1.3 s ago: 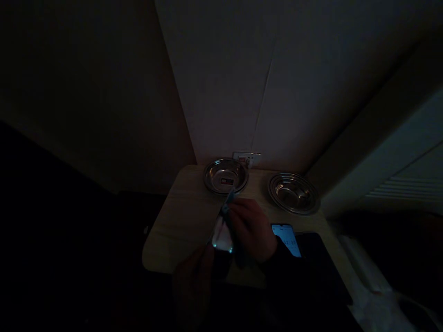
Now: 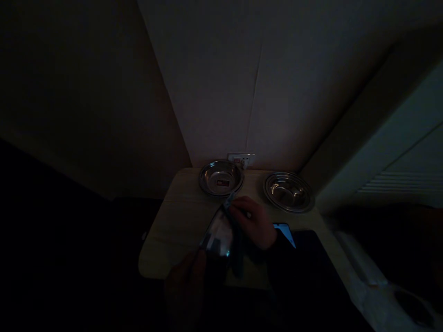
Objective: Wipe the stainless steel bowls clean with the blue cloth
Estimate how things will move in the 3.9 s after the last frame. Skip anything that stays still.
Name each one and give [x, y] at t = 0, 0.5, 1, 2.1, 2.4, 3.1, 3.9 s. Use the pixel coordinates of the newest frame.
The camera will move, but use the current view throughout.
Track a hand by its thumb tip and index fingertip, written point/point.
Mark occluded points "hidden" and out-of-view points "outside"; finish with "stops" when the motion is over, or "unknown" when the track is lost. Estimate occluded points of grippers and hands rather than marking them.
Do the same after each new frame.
stainless steel bowl: [219, 244] [219, 243] [215, 239] [217, 236] [214, 236] [212, 239] [207, 244]
blue cloth: [236, 231] [246, 238] [232, 218] [228, 211] [225, 213] [245, 230] [225, 214]
left hand: [202, 248]/[207, 257] [203, 254]/[200, 246] [201, 243]/[204, 237] [205, 242]/[208, 240] [202, 242]/[206, 239] [183, 233]/[191, 235] [188, 233]/[198, 239]
right hand: [229, 214]/[222, 214] [251, 217]/[243, 215] [231, 239]/[223, 229] [226, 224]/[219, 223] [220, 229]/[215, 227] [245, 207]/[240, 206] [215, 238]/[207, 232]

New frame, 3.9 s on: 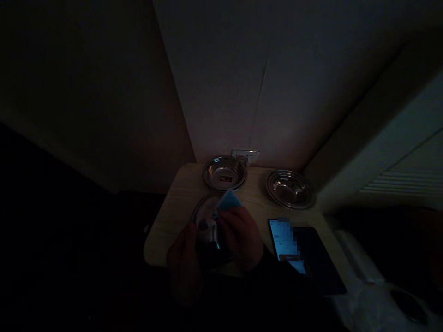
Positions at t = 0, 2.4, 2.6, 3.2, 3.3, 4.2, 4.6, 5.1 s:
stainless steel bowl: [211, 232] [219, 227] [218, 231] [215, 225] [213, 227] [216, 226] [216, 232] [220, 232]
blue cloth: [229, 205] [245, 231] [246, 225] [237, 205] [235, 209] [233, 217] [236, 224] [250, 226]
left hand: [194, 222]/[203, 228] [199, 249]/[197, 239] [205, 252]/[202, 232] [206, 226]/[210, 230] [206, 226]/[209, 232] [209, 227]/[212, 237] [209, 230]/[210, 238] [204, 234]/[209, 232]
right hand: [220, 227]/[211, 221] [246, 203]/[241, 202] [246, 204]/[241, 202] [235, 223]/[228, 218] [232, 224]/[225, 218] [229, 224]/[223, 222] [232, 220]/[227, 219] [249, 207]/[246, 205]

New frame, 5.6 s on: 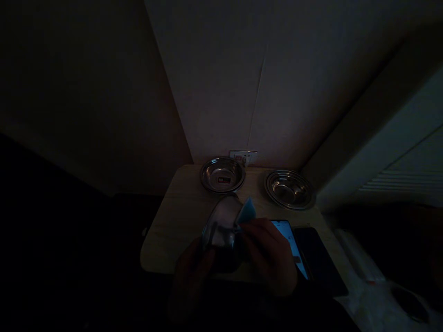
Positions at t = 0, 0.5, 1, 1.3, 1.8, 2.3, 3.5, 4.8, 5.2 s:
stainless steel bowl: [221, 233] [221, 241] [223, 233] [218, 233] [221, 230] [222, 232] [216, 235] [209, 234] [210, 235]
blue cloth: [246, 216] [235, 219] [237, 231] [231, 218] [239, 233] [237, 228] [248, 226] [227, 214] [231, 220]
left hand: [214, 247]/[214, 239] [213, 245]/[220, 252] [212, 241]/[218, 250] [211, 237]/[215, 244] [211, 238]/[217, 246] [211, 240]/[217, 249] [186, 239]/[188, 240] [198, 232]/[202, 242] [199, 232]/[203, 242]
right hand: [243, 237]/[236, 228] [231, 225]/[226, 226] [231, 215]/[227, 217] [227, 219]/[223, 221] [224, 211]/[220, 213] [226, 214]/[219, 216] [244, 204]/[240, 204] [225, 219]/[219, 220] [225, 217]/[220, 219]

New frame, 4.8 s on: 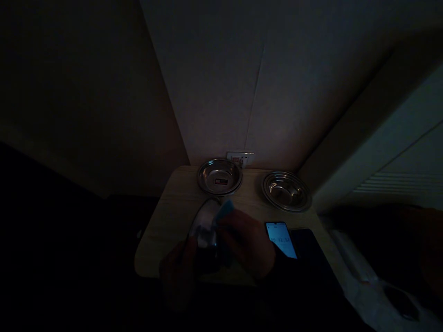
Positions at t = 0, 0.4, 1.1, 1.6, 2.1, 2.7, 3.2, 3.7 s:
stainless steel bowl: [206, 236] [208, 237] [208, 234] [210, 239] [213, 239] [216, 238] [213, 242] [214, 236]
blue cloth: [225, 216] [229, 222] [226, 216] [242, 240] [253, 228] [254, 225] [248, 229] [234, 220]
right hand: [223, 221]/[217, 222] [223, 219]/[218, 220] [220, 229]/[213, 227] [233, 202]/[229, 203] [251, 210]/[246, 207] [257, 212]/[252, 207] [261, 211]/[255, 209] [242, 234]/[232, 224]

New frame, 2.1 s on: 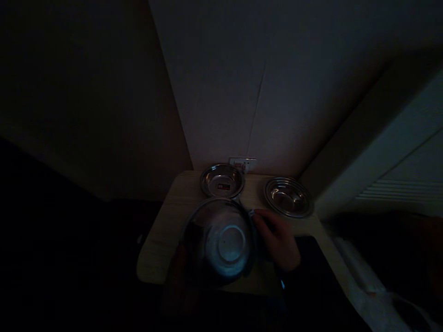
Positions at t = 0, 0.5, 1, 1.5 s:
blue cloth: [255, 234] [256, 231] [250, 235] [236, 226]
right hand: [253, 216]/[248, 213] [259, 218]/[253, 213] [263, 217]/[257, 215] [244, 240]/[235, 230]

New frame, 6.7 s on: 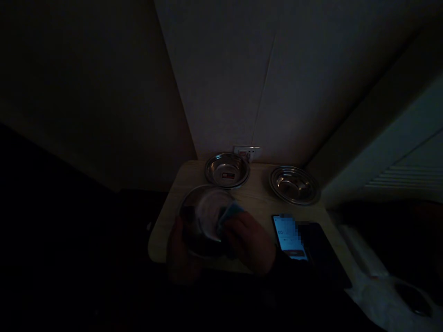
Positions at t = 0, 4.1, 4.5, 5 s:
blue cloth: [229, 216] [237, 239] [234, 224] [228, 193]
right hand: [224, 231]/[219, 231] [220, 206]/[215, 207] [223, 205]/[215, 206] [233, 199]/[224, 191]

